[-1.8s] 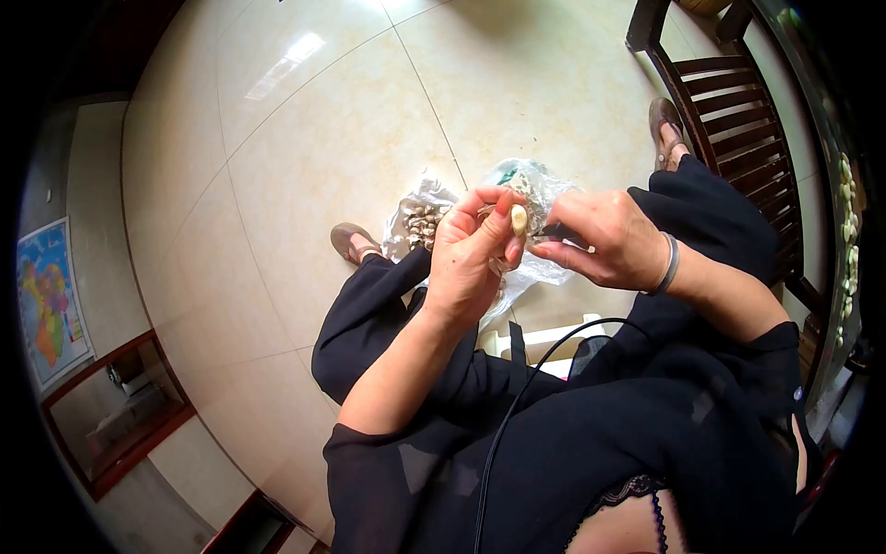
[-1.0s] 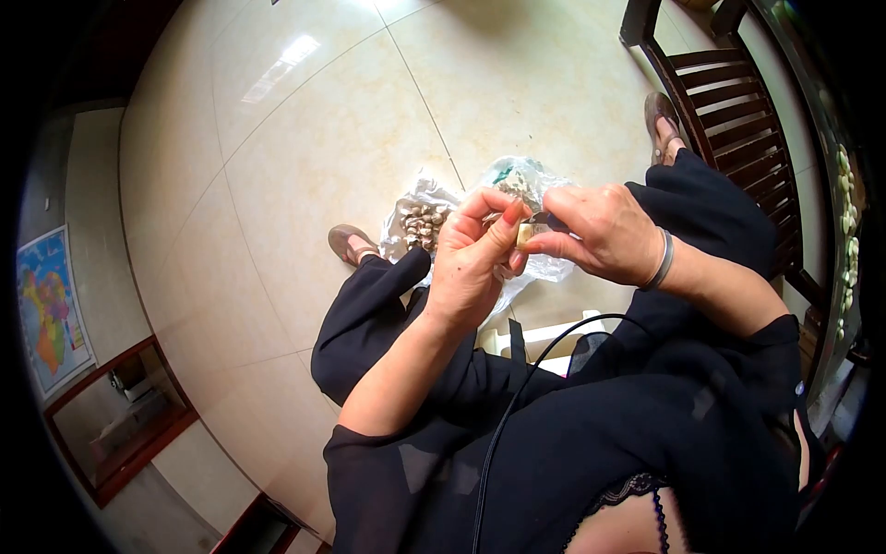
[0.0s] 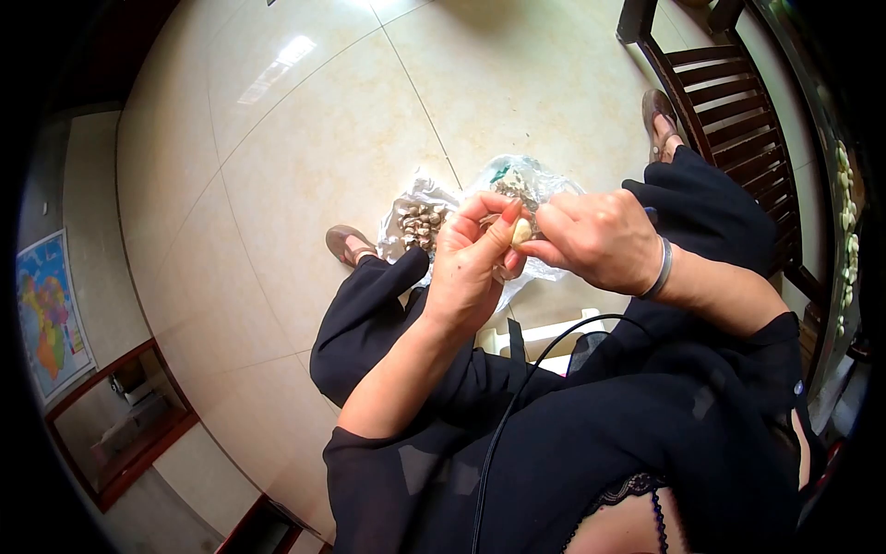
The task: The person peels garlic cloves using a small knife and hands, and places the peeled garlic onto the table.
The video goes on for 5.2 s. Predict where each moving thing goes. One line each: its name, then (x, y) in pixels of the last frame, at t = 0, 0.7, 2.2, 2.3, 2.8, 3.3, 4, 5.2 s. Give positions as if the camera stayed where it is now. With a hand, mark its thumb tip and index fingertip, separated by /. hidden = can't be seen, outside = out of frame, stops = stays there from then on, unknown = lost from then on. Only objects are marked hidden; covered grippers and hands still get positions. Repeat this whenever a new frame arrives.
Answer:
pale yellow garlic clove: (521, 231) (502, 219) (514, 227) stops
left hand: (509, 213)/(516, 208) (491, 203)/(499, 199) (503, 204)/(509, 204) (502, 204)/(509, 205) (507, 204)/(511, 207) (505, 204)/(509, 205) (505, 206)/(520, 205) (495, 200)/(520, 209)
right hand: (527, 253)/(554, 224) (531, 259)/(566, 233) (535, 231)/(564, 217) (534, 233)/(562, 218) (525, 243)/(560, 223) (527, 239)/(559, 227) (534, 233)/(561, 218) (540, 222)/(565, 213)

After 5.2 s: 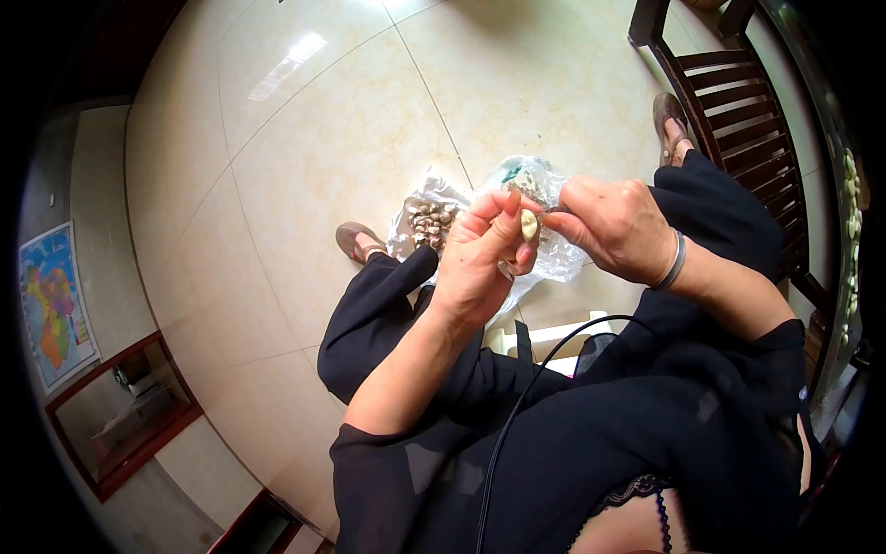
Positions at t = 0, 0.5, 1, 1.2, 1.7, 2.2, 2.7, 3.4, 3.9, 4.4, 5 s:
small knife with blue handle: (555, 211) (553, 213) hidden hidden hidden hidden hidden (555, 216) (552, 221) (659, 211) (660, 216)
right hand: (553, 223)/(578, 214) (550, 224)/(578, 213) (552, 233)/(575, 222) (548, 233)/(570, 226) (545, 239)/(553, 243) (543, 238)/(536, 245) (541, 245)/(562, 237) (543, 246)/(575, 214) (540, 248)/(573, 218) stops

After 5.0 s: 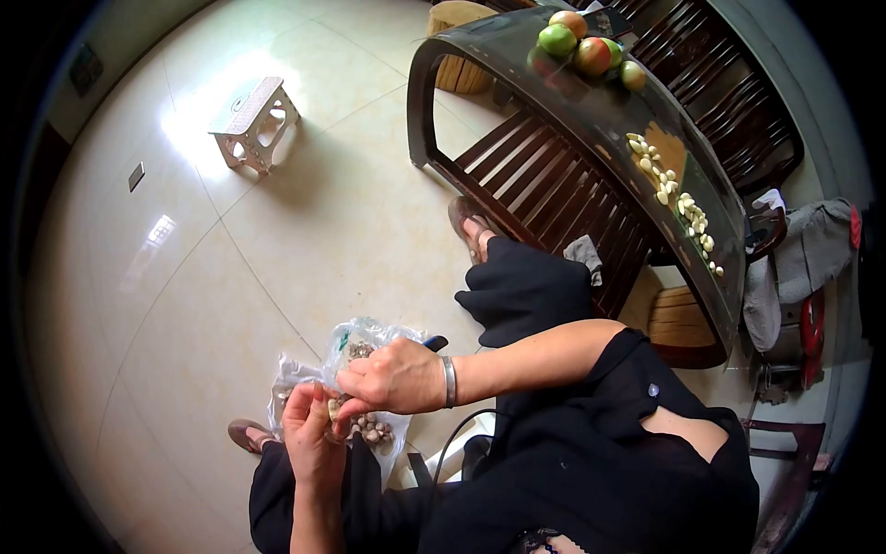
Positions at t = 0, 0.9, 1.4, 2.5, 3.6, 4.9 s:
small knife with blue handle: (432, 345) (436, 349) (432, 347) (410, 336) (412, 338) (366, 403)
pale yellow garlic clove: (334, 409) (336, 411) (336, 411) (340, 407) (343, 412) (324, 387)
left hand: (313, 390)/(324, 394) (316, 390)/(324, 395) (321, 391)/(329, 397) (324, 391)/(335, 391) (332, 405)/(335, 394) (309, 393)/(313, 378)

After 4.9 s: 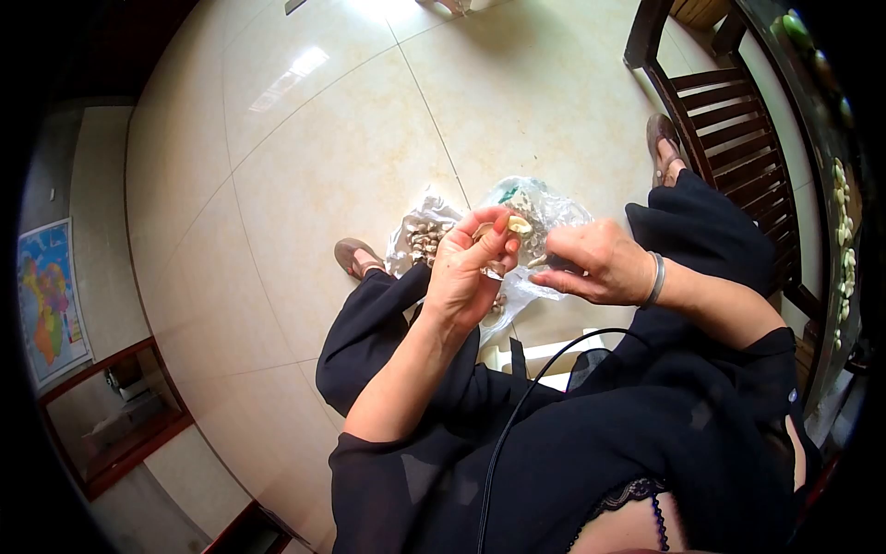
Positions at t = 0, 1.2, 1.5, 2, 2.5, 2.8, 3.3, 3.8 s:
small knife with blue handle: (559, 262) (543, 245) (565, 236) (572, 208) (564, 195) (553, 211) (556, 220) (556, 220)
pale yellow garlic clove: (518, 224) (504, 224) (511, 227) (531, 236) (524, 225) (519, 223) (533, 229) (538, 233)
left hand: (499, 224)/(507, 211) (486, 230)/(487, 213) (492, 232)/(492, 216) (512, 234)/(523, 225) (511, 230)/(526, 229) (504, 228)/(520, 227) (518, 235)/(533, 231) (524, 238)/(536, 229)
right hand: (541, 284)/(567, 261) (542, 263)/(560, 267) (541, 256)/(550, 243) (548, 226)/(543, 224) (560, 215)/(552, 203) (555, 230)/(556, 222) (545, 237)/(561, 228) (549, 233)/(557, 233)

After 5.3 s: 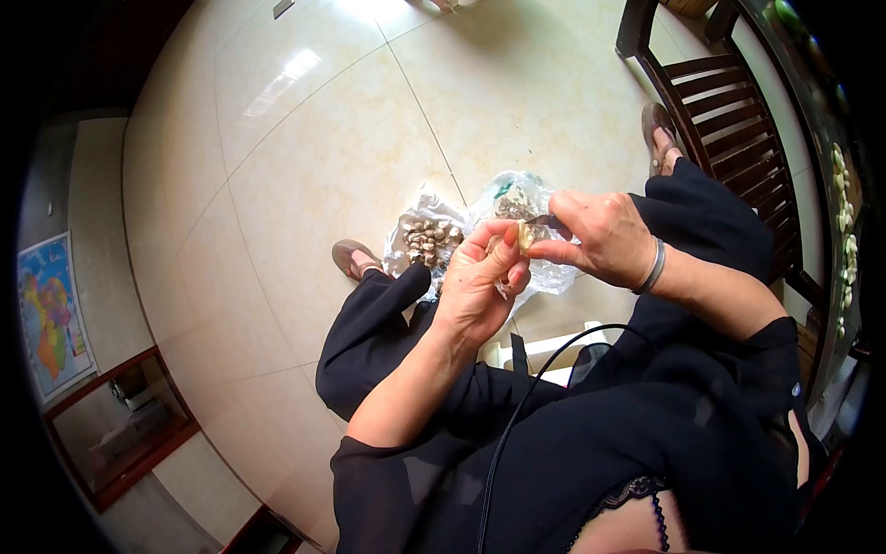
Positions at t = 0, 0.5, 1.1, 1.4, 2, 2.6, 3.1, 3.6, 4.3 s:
small knife with blue handle: (551, 222) (552, 224) (549, 224) (547, 224) (548, 230) (539, 226) (538, 234) (543, 236) (549, 240)
pale yellow garlic clove: (526, 235) (525, 239) (526, 240) (526, 239) (526, 235) (525, 237) (525, 245) (531, 241) (497, 229)
left hand: (506, 234)/(515, 225) (509, 237)/(514, 229) (513, 236)/(518, 231) (514, 236)/(519, 229) (514, 232)/(520, 225) (513, 236)/(518, 226) (512, 235)/(518, 228) (515, 239)/(530, 223) (479, 223)/(486, 213)
right hand: (533, 252)/(568, 223) (534, 255)/(569, 223) (531, 258)/(568, 224) (530, 256)/(567, 226) (529, 252)/(568, 227) (528, 255)/(563, 235) (531, 259)/(556, 239) (540, 259)/(533, 254) (541, 257)/(563, 239)

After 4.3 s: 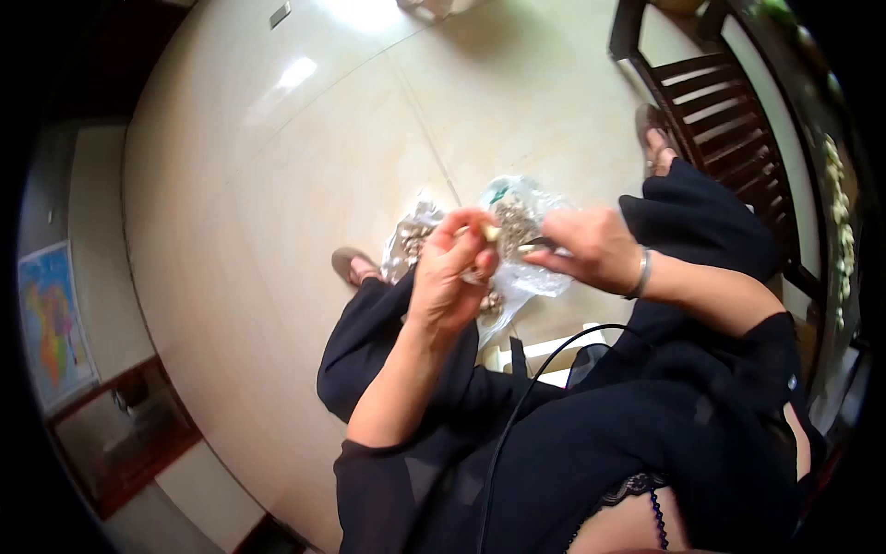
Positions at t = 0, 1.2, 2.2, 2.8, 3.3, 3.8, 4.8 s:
small knife with blue handle: (541, 242) (653, 240) (544, 234) (540, 249) (546, 216) (536, 225) (546, 215)
pale yellow garlic clove: (490, 233) (839, 152) hidden hidden hidden hidden hidden
garlic clove with papery skin: hidden hidden (501, 258) (507, 266) (516, 247) (509, 247) (503, 231)
left hand: (472, 227)/(479, 218) (839, 138)/(834, 144) (500, 220)/(513, 236) (477, 227)/(516, 234) (512, 247)/(517, 241) (510, 254)/(507, 234) (489, 227)/(501, 220)
right hand: (534, 259)/(555, 241) (618, 250)/(610, 249) (548, 242)/(547, 234) (526, 268)/(519, 250) (528, 235)/(524, 236) (522, 241)/(518, 246) (521, 226)/(519, 233)

